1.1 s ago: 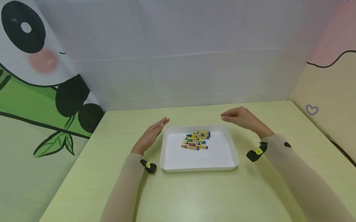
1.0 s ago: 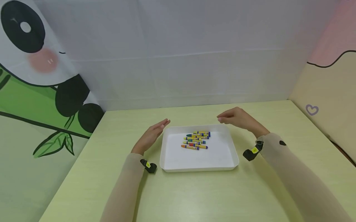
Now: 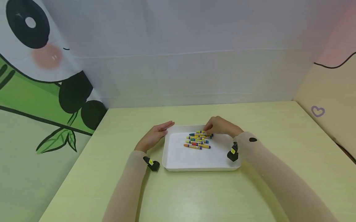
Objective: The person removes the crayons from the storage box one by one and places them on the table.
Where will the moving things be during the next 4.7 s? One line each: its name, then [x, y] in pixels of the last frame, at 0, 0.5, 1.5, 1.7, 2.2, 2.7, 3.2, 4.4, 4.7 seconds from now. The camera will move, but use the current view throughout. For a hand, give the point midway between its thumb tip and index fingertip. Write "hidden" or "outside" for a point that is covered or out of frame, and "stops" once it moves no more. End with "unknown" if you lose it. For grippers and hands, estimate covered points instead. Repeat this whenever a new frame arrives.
dark green crayon: [197, 134] [197, 133] [205, 127] [211, 122] [232, 116] [241, 123] [242, 127] stops
right hand: [199, 132] [198, 135] [206, 128] [214, 124] [232, 120] [240, 128] [241, 132] [229, 119] [215, 121]

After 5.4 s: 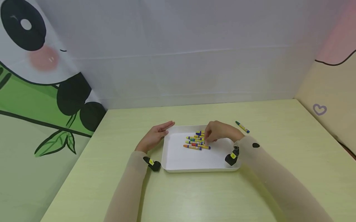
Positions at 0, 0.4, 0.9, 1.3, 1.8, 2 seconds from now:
red crayon: [201, 146] [201, 146] [201, 146] [203, 145] [209, 129] [214, 124]
right hand: [201, 142] [202, 147] [201, 147] [203, 146] [211, 132] [216, 127]

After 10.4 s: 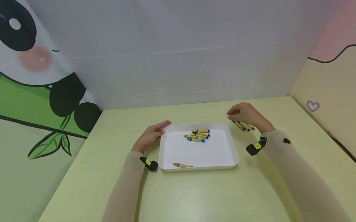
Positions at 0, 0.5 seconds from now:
right hand: [222, 117] [202, 127]

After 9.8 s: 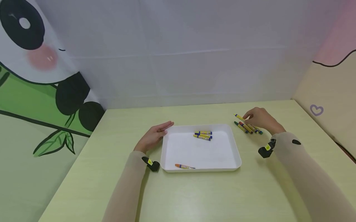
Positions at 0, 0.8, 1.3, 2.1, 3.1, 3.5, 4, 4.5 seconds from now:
yellow crayon: [241, 118] [258, 125] stops
right hand: [238, 121] [254, 127] [255, 129] [250, 122] [209, 124] [203, 132] [202, 136] [202, 137]

